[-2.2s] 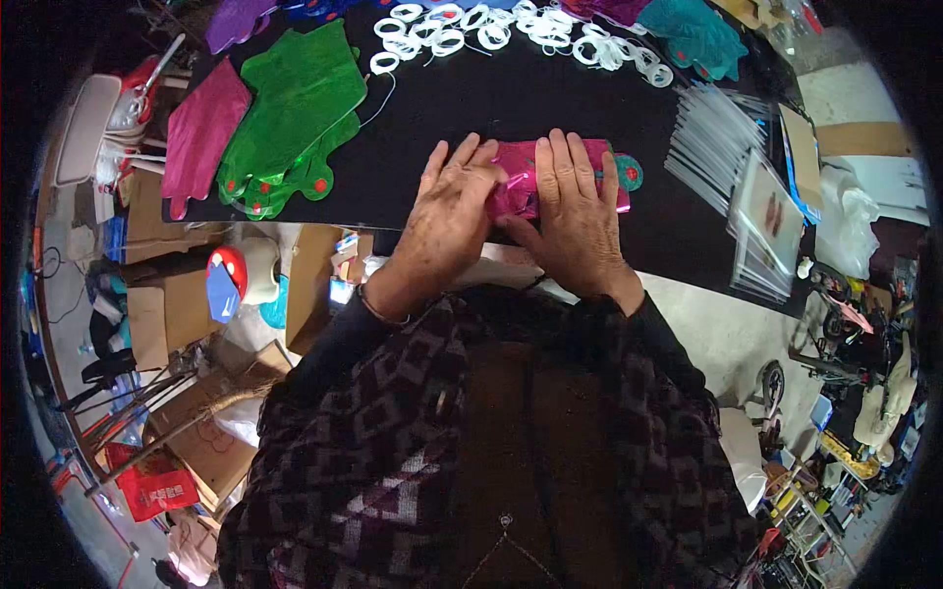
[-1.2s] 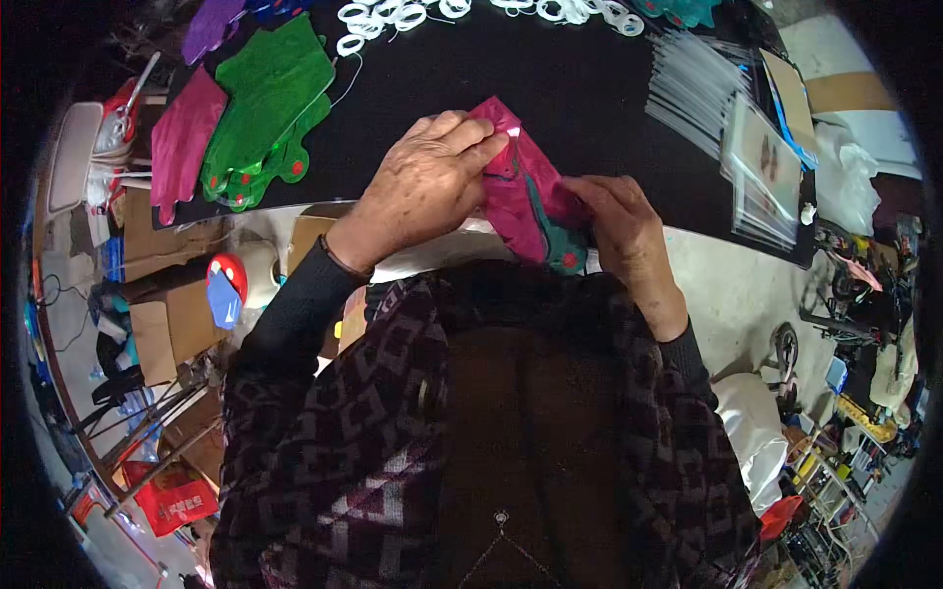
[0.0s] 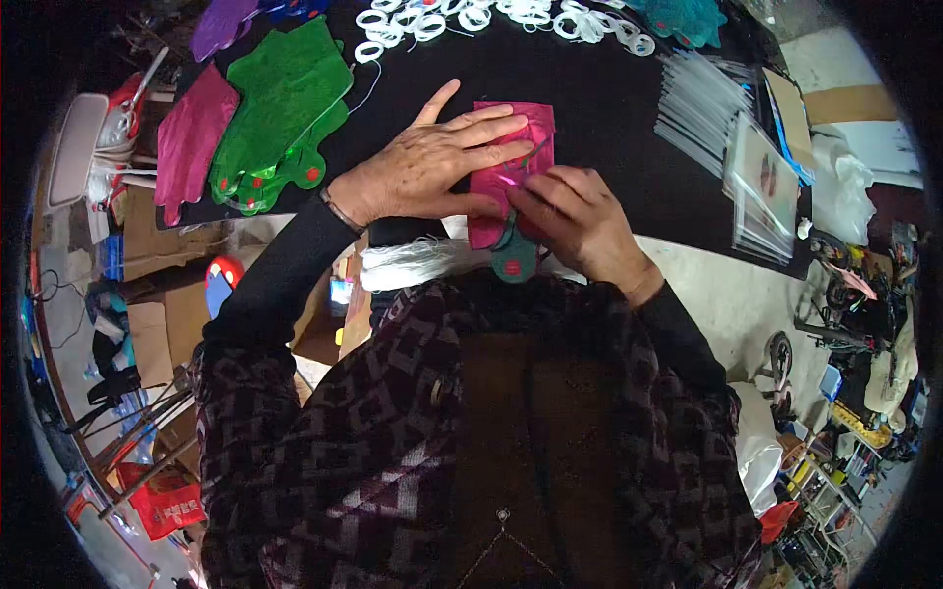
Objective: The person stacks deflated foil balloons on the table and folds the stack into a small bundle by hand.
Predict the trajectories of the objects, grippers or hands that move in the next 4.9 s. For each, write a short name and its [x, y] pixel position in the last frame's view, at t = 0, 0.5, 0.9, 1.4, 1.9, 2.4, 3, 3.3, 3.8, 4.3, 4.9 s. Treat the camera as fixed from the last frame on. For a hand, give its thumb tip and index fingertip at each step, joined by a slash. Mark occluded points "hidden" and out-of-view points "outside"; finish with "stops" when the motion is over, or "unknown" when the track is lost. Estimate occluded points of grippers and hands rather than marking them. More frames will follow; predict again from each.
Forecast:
stack of pink and teal foil balloons: [511, 183] [511, 181] [516, 170] [514, 149] [509, 143] [511, 137] [511, 139] [510, 138] [508, 139] [520, 142] [515, 142]
left hand: [485, 192]/[526, 145] [488, 180]/[524, 147] [487, 175]/[523, 147] [470, 170]/[509, 147] [470, 170]/[506, 148] [471, 171]/[501, 155] [475, 173]/[502, 153] [476, 175]/[505, 152] [475, 179]/[505, 157] [489, 176]/[500, 160] [489, 175]/[500, 159]
right hand: [532, 220]/[508, 190] [519, 225]/[498, 203] [527, 224]/[508, 197] [532, 181]/[533, 171] [541, 143]/[548, 137] [547, 144]/[550, 138] [550, 140]/[551, 138] [546, 138]/[552, 134] [543, 142]/[547, 133] [566, 179]/[572, 160] [562, 181]/[563, 173]

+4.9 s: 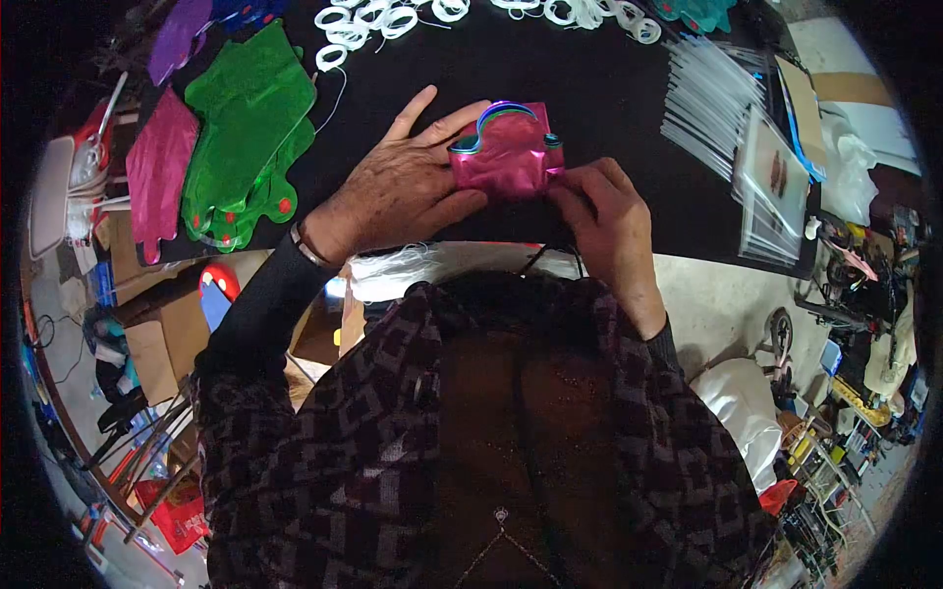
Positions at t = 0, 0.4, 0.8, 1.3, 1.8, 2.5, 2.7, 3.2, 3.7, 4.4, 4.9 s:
left hand: [477, 196]/[489, 173] [482, 194]/[495, 170] [478, 191]/[491, 168] [479, 188]/[495, 169] [482, 189]/[498, 172] [477, 186]/[489, 172] [478, 183]/[490, 170] [476, 186]/[488, 165] [456, 194]/[459, 130] [484, 191]/[460, 134] [457, 192]/[442, 148]
right hand: [559, 195]/[560, 185] [552, 176]/[567, 180] [549, 150]/[559, 159] [548, 143]/[561, 156] [546, 144]/[563, 153] [536, 167]/[527, 138] [541, 186]/[528, 143] stops

